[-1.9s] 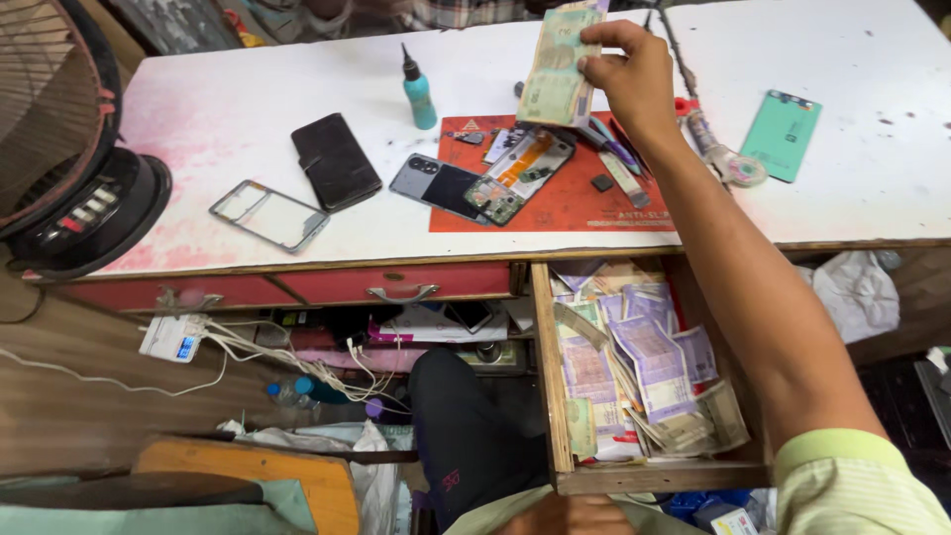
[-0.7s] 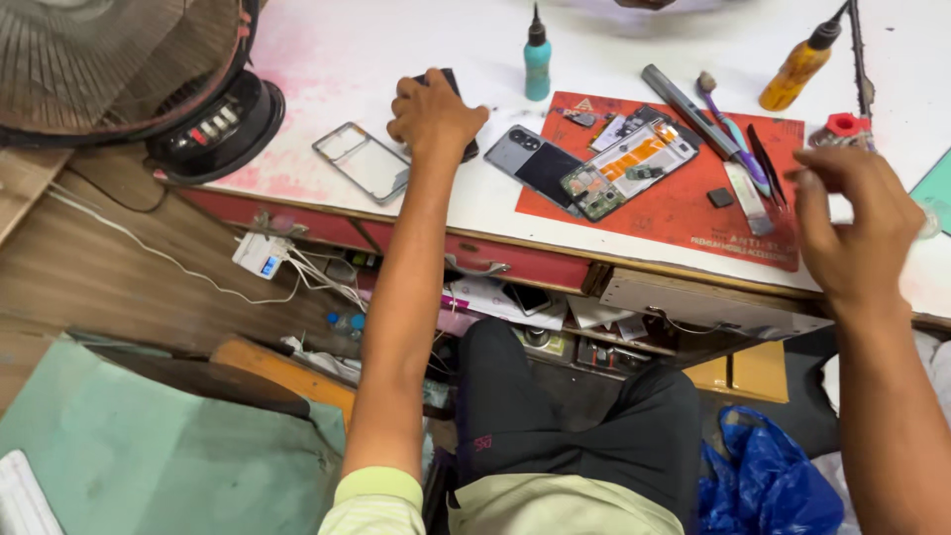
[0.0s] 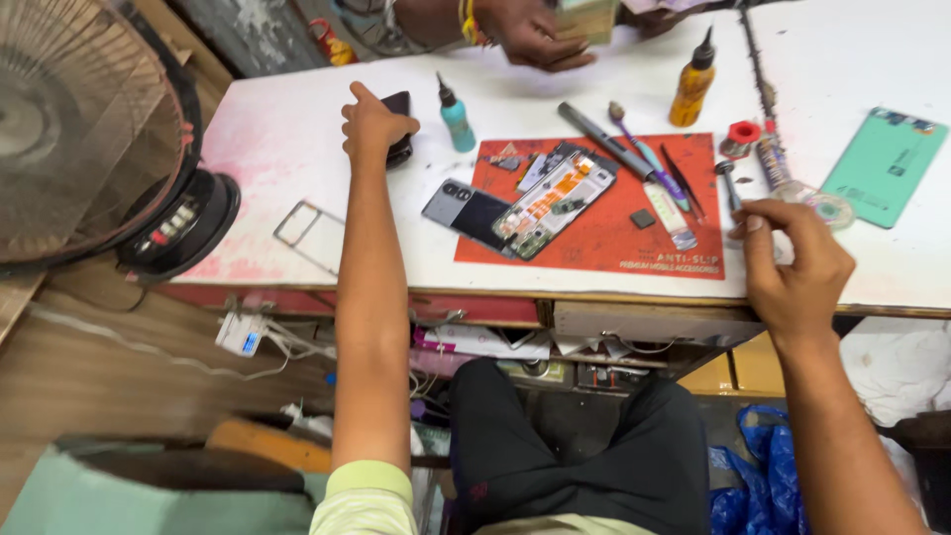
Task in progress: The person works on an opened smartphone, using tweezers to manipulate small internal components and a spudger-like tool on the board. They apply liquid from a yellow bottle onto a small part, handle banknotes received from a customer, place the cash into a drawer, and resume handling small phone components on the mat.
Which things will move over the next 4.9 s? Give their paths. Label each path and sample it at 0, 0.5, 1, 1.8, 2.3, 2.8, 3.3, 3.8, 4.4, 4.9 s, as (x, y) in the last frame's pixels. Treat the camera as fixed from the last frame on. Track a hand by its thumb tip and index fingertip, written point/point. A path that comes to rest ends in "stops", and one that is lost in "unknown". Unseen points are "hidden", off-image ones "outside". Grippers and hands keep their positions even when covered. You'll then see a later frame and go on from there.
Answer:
greenish banknote: (587, 19) (587, 19) (587, 19) (568, 37) (561, 167) (554, 177) (382, 357) (385, 338) stops
turquoise 50-rupee note: hidden hidden hidden hidden hidden hidden hidden hidden (417, 335) (383, 358)
red-fronted wooden cash drawer: (453, 309) (453, 309) (453, 309) (453, 309) (432, 307) (428, 357) (412, 387) (409, 379) (423, 393) (423, 393)
black phone in wallet case: (389, 128) (405, 107) (402, 110) (506, 90) stops
left hand: (419, 131)/(359, 88) (436, 119)/(394, 82) (415, 86)/(386, 71) unknown
right hand: (759, 212)/(750, 209) (760, 214)/(754, 213) (733, 201)/(729, 192) (590, 40)/(594, 32) (591, 190)/(592, 182) (588, 199)/(574, 194) (427, 353)/(409, 341) (402, 377)/(393, 371) (408, 303)/(420, 305) (431, 334)/(422, 318)

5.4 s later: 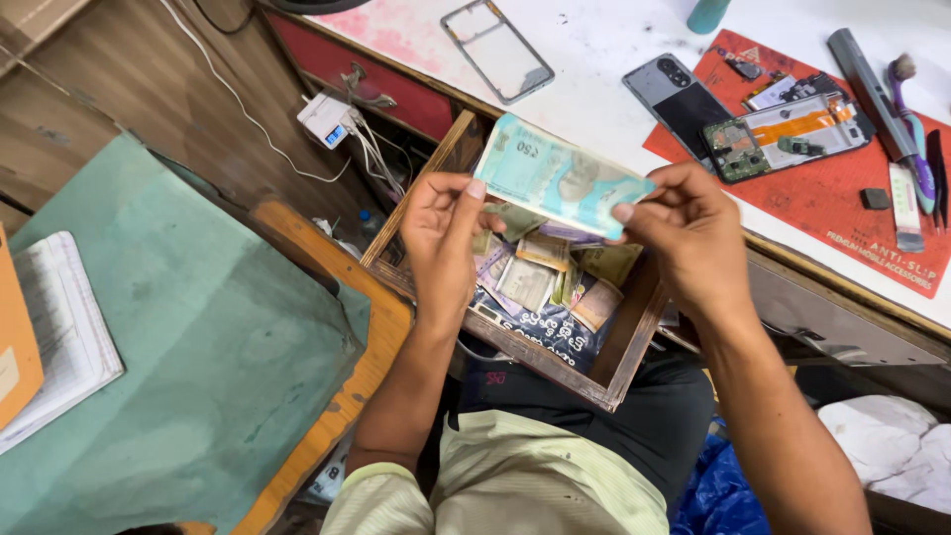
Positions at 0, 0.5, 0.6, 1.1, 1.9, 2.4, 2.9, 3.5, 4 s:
turquoise 50-rupee note: (562, 178) (608, 212) (619, 219) outside outside hidden hidden hidden hidden
red-fronted wooden cash drawer: (528, 267) (528, 267) (528, 267) (517, 257) (551, 189) (567, 189) stops
grey phone midframe: (498, 51) (498, 51) (498, 51) (498, 51) (498, 51) (498, 51) (541, 23) outside outside
blue-green phone back cover: (679, 104) (679, 104) (679, 104) (679, 104) (679, 104) (679, 104) (679, 104) (677, 104) (669, 86)
left hand: (476, 187)/(472, 185) (510, 206)/(505, 195) (520, 219)/(514, 207) (516, 387)/(491, 362) (618, 250)/(595, 203) (599, 258)/(588, 218) (515, 85)/(512, 71) (657, 105)/(613, 62) (649, 89)/(612, 40)
right hand: (619, 213)/(637, 188) (684, 206)/(678, 205) (694, 205)/(692, 207) outside outside outside outside (921, 9)/outside (751, 104)/(736, 97)

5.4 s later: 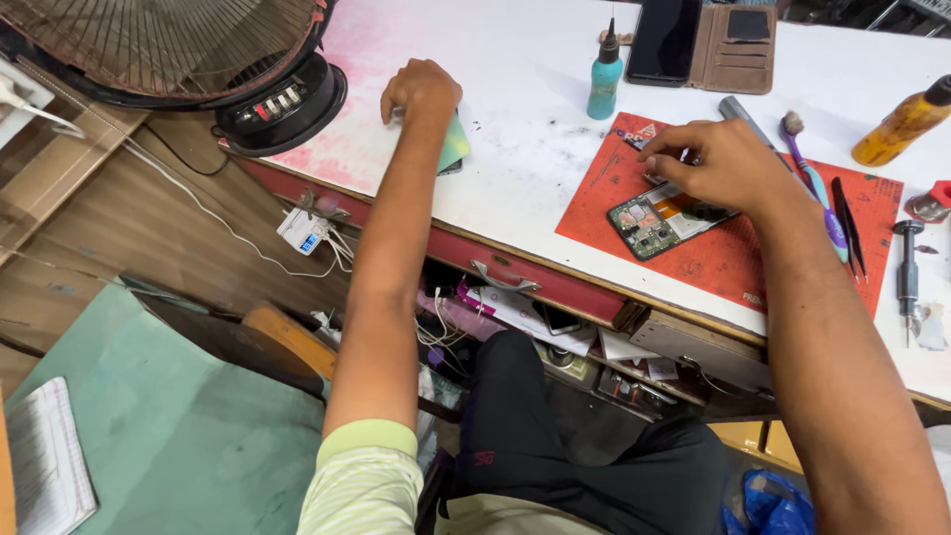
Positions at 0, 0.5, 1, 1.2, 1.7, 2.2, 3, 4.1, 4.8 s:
blue-green phone back cover: (449, 140) (442, 145) (438, 142) (434, 141) (431, 136) (433, 138) (434, 136) (373, 125) (378, 123)
left hand: (443, 101)/(424, 97) (460, 111)/(428, 91) (469, 126)/(432, 95) (463, 137)/(429, 96) (456, 133)/(427, 104) (461, 135)/(434, 98) (463, 136)/(449, 91) (359, 147)/(358, 124) (364, 162)/(357, 126)
right hand: (657, 165)/(652, 156) (658, 161)/(648, 152) (658, 161)/(648, 153) (658, 162)/(648, 152) (657, 161)/(648, 152) (659, 162)/(649, 151) (662, 161)/(651, 151) (665, 156)/(656, 148) (678, 139)/(671, 132)

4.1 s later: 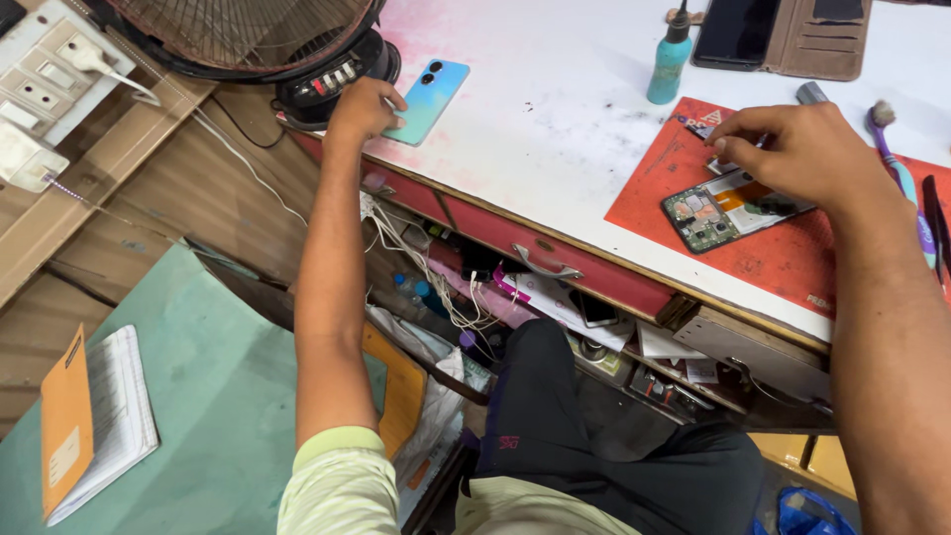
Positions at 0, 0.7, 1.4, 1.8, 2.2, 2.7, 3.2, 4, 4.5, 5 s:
opened smartphone with orange ribbon cable: (737, 205) (737, 205) (776, 190) (772, 183) (722, 159) (682, 235) (678, 229) stops
small metal shield plate: (700, 129) (700, 129) (700, 129) (700, 129) (700, 129) (700, 129) (708, 138) (694, 147) (680, 156) (690, 130)
left hand: (409, 124)/(409, 101) (412, 140)/(408, 104) (746, 261)/(726, 155) (711, 228)/(722, 152) (647, 196)/(676, 122) (612, 233)/(663, 185) (692, 131)/(706, 127) (681, 126)/(691, 134) (657, 140)/(672, 145) (665, 118)/(681, 121)
right hand: (731, 146)/(721, 137) (748, 128)/(740, 120) (848, 96)/(844, 91) (858, 83)/(849, 73) (869, 75)/(861, 65) (839, 84)/(837, 78) (788, 137)/(787, 125) (798, 127)/(791, 115) (795, 128)/(791, 115) (747, 196)/(751, 142)

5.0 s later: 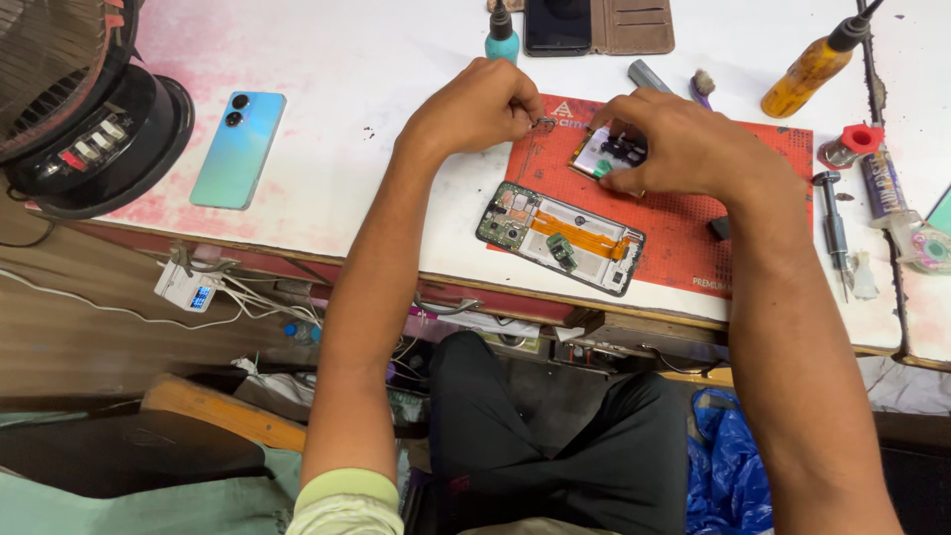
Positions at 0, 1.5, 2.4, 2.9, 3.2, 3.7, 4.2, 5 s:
white phone battery with stacked parts: (609, 156) (638, 103) (639, 103) (638, 103) stops
small metal shield plate: (541, 123) (577, 166) (597, 173) (608, 185) (614, 190) (624, 185) (637, 187) (636, 162)
left hand: (514, 116)/(530, 115) (551, 156)/(571, 156) (569, 171)/(590, 169) (581, 184)/(600, 185) (589, 184)/(606, 185) (600, 184)/(615, 181) (608, 189)/(625, 184) (606, 161)/(625, 155)
right hand: (610, 182)/(600, 127) (655, 105)/(641, 65) (653, 105)/(638, 64) (652, 104)/(636, 66) (649, 105)/(635, 67) (650, 105)/(634, 68) (645, 103)/(633, 67) (643, 102)/(634, 66)

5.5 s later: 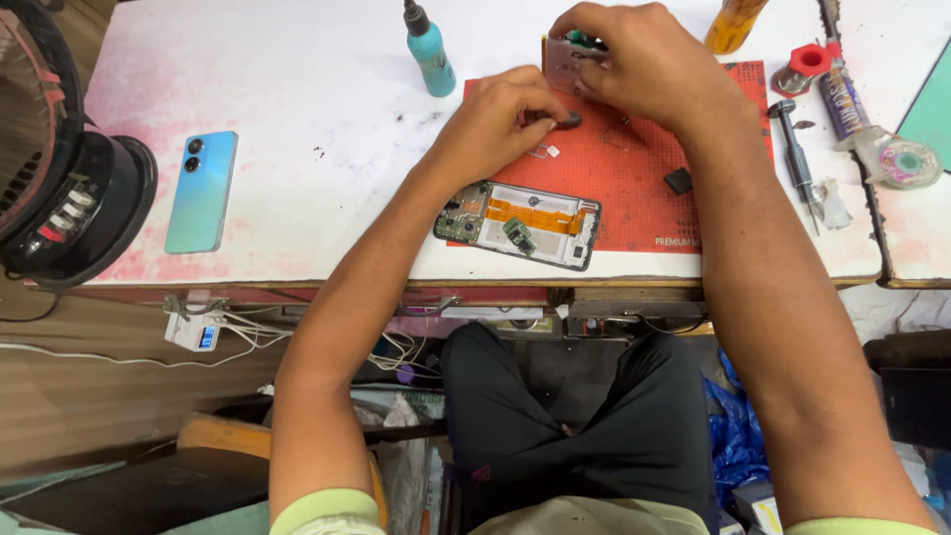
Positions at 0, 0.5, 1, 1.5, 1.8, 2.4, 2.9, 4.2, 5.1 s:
white phone battery with stacked parts: (571, 67) (569, 64) (568, 66) (569, 67) (567, 67) (573, 64) (572, 89) (580, 65) (574, 60)
small metal shield plate: (569, 119) (552, 102) (554, 112) (557, 111) (554, 100) (428, 102) (524, 86) (552, 52) (465, 61)
left hand: (547, 125)/(559, 117) (526, 105)/(539, 97) (536, 112)/(548, 103) (537, 111)/(548, 103) (531, 99)/(542, 92) (414, 106)/(424, 97) (503, 81)/(512, 74) (513, 87)/(548, 43) (443, 84)/(436, 57)
right hand: (582, 66)/(564, 27) (585, 65)/(561, 27) (584, 63)/(561, 29) (585, 65)/(562, 30) (583, 65)/(560, 30) (589, 62)/(562, 23) (579, 81)/(562, 44) (591, 47)/(577, 28) (591, 47)/(577, 12)

